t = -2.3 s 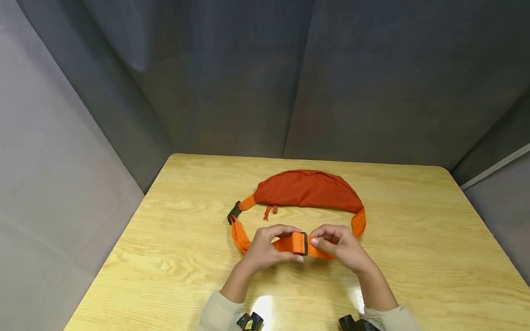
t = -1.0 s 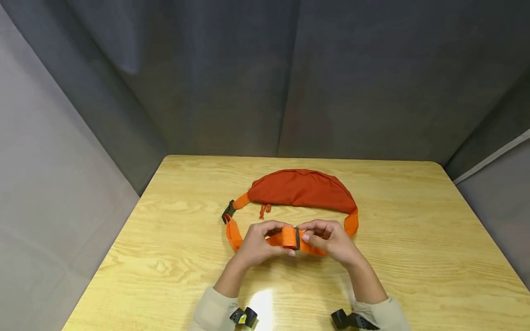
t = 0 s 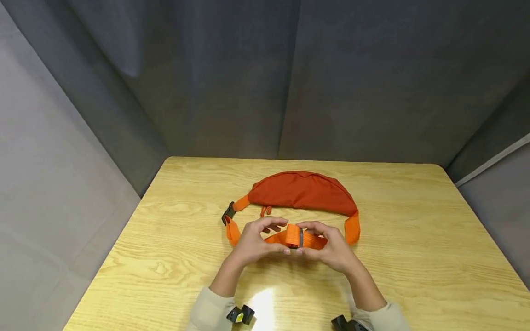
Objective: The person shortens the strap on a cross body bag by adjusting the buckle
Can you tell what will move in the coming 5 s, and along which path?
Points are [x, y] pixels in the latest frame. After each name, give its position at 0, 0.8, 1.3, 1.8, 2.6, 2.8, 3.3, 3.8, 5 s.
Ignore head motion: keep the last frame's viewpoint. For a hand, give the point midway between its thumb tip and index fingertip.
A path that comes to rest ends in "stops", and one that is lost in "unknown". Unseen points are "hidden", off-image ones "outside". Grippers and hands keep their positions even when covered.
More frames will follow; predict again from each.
left hand: [296, 235] [287, 238] [280, 232] [276, 231] [291, 233] [285, 234] [289, 240] [296, 243] [298, 241]

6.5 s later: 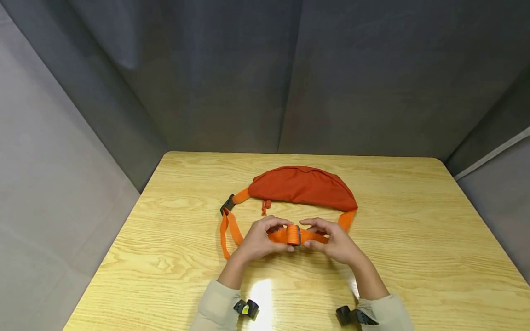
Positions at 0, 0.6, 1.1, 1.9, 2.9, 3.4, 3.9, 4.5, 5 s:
left hand: [300, 235] [299, 235] [298, 234] [287, 232] [282, 230] [283, 231] [284, 231] [270, 230] [273, 232]

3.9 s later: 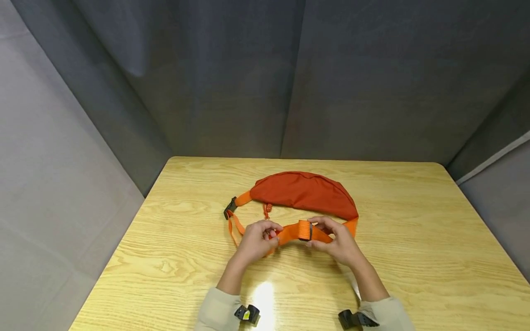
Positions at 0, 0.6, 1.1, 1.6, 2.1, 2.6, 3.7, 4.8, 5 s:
left hand: [287, 233] [273, 233] [277, 234] [294, 233] [285, 232] [282, 231] [294, 235] [299, 237] [300, 237]

